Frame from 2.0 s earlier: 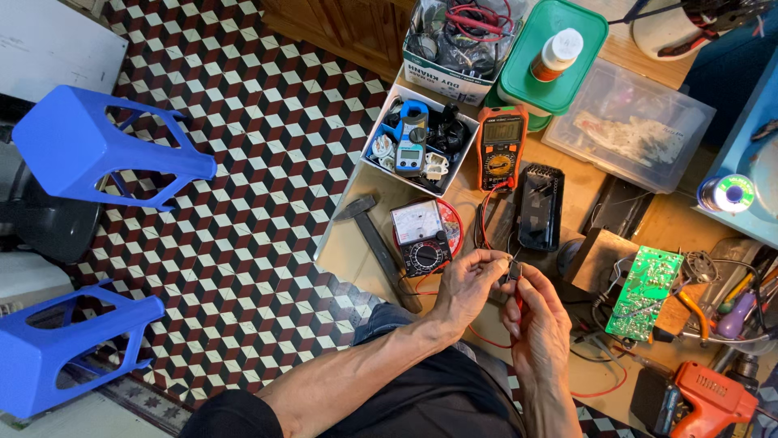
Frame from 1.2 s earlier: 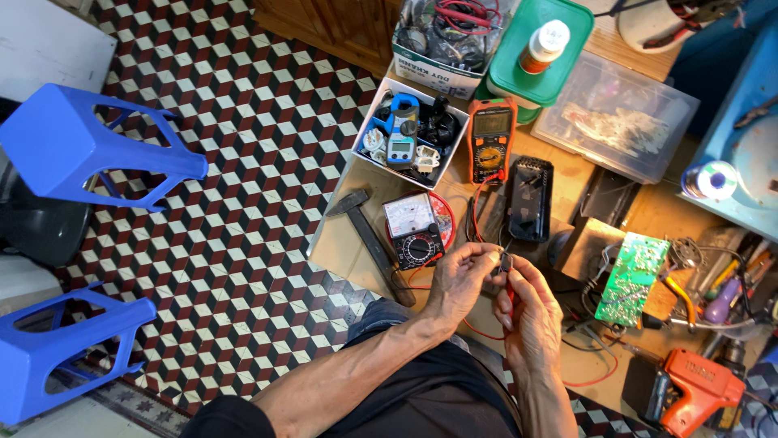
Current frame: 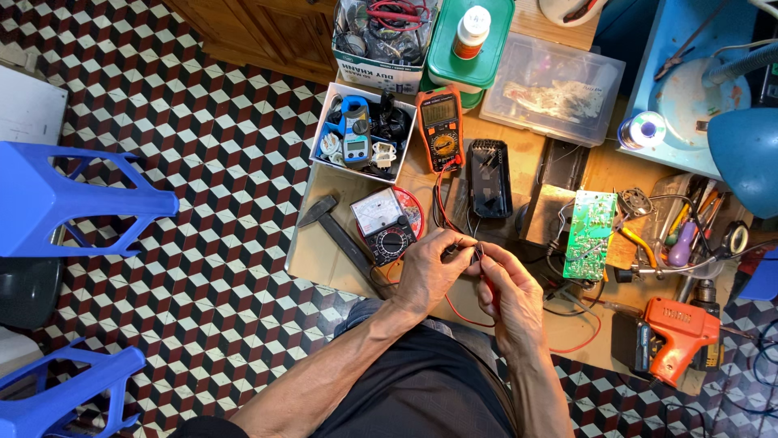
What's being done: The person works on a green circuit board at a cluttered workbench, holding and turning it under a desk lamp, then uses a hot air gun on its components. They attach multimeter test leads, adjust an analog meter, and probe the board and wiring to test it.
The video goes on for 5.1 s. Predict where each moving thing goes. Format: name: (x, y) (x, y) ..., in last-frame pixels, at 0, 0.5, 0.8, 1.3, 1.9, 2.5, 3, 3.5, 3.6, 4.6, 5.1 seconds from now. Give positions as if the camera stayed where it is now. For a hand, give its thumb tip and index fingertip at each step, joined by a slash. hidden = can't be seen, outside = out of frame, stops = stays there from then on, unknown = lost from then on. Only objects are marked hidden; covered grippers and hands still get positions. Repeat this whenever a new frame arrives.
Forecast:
red multimeter test probe: (490, 287) (486, 285) (489, 288) (504, 284) (494, 280) (478, 279) (454, 279) (438, 282) (440, 278) (442, 283) (444, 285)
black multimeter test probe: (452, 253) (452, 254) (453, 258) (469, 260) (455, 274) (441, 270) (426, 264) (406, 266) (404, 264) (412, 284) (414, 281)
small black electronic component: (478, 253) (477, 253) (478, 256) (493, 252) (485, 249) (471, 248) (448, 259) hidden hidden (434, 257) (436, 260)
left hand: (472, 250)/(470, 241) (470, 253)/(470, 242) (469, 257)/(472, 244) (468, 252)/(488, 245) (469, 248)/(478, 244) (456, 247)/(465, 241) (442, 263)/(442, 250) (424, 266)/(425, 256) (425, 258)/(426, 254) stops
right hand: (490, 261)/(481, 246) (489, 261)/(479, 247) (490, 265)/(481, 250) (510, 264)/(504, 247) (501, 262)/(495, 244) (486, 260)/(480, 242) (453, 269)/(453, 253) (435, 276)/(431, 257) (435, 277)/(434, 254) (448, 272)/(437, 251) (451, 270)/(441, 255)

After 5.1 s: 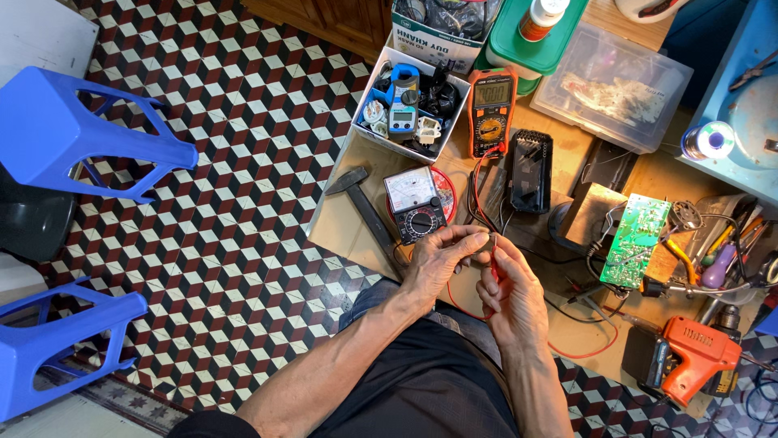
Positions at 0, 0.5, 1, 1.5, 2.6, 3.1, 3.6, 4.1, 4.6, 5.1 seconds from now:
red multimeter test probe: (494, 268) (494, 265) (459, 257) (457, 249) (441, 239) (422, 228) (421, 209) (419, 199) (435, 209) (452, 243)
black multimeter test probe: (463, 259) (462, 258) (428, 240) (423, 235) (408, 225) (389, 219) (391, 202) (381, 182) (393, 169) (399, 169)
small black electronic component: (490, 241) (487, 239) (451, 232) (447, 225) (432, 216) (413, 207) (412, 192) (411, 192) (427, 189) (446, 223)
left hand: (480, 239)/(484, 236) (474, 237)/(485, 232) (440, 229)/(447, 229) (436, 222)/(443, 222) (422, 211)/(429, 213) (401, 206)/(407, 207) (402, 189)/(407, 193) (393, 174)/(387, 173) (401, 170)/(397, 160) (409, 171)/(404, 164)
right hand: (504, 253)/(494, 237) (504, 250)/(494, 235) (466, 243)/(456, 232) (462, 234)/(452, 224) (447, 224)/(438, 216) (427, 214)/(420, 209) (423, 194)/(417, 190) (419, 184)/(416, 181) (438, 194)/(433, 189) (456, 226)/(448, 221)

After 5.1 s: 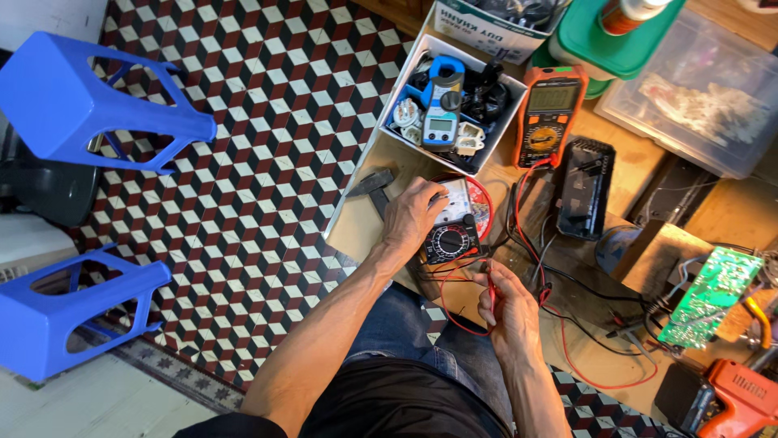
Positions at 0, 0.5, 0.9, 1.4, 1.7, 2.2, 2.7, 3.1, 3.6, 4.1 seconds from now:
red multimeter test probe: (491, 291) (527, 309) (545, 345) (558, 348) (554, 340) (555, 337) (552, 341) (551, 339) (538, 347) (529, 338)
black multimeter test probe: (435, 200) (472, 259) (506, 298) (520, 303) (519, 300) (520, 294) (517, 301) (484, 301) (480, 304) (472, 298)
small black electronic component: (485, 266) (518, 274) (537, 295) (549, 299) (547, 298) (547, 293) (543, 304) (533, 314) (519, 311) (509, 307)
left hand: (446, 203)/(441, 194) (500, 264)/(496, 253) (535, 303)/(535, 273) (545, 309)/(552, 279) (544, 306)/(549, 277) (543, 302)/(550, 270) (542, 313)/(554, 280) (503, 282)/(508, 286) (506, 311)/(507, 298) (499, 305)/(500, 296)
right hand: (497, 272)/(487, 263) (535, 285)/(521, 267) (548, 312)/(536, 286) (562, 319)/(547, 295) (558, 315)/(548, 299) (558, 309)/(545, 293) (554, 313)/(540, 305) (554, 314)/(546, 302) (534, 318)/(524, 307) (527, 313)/(515, 303)

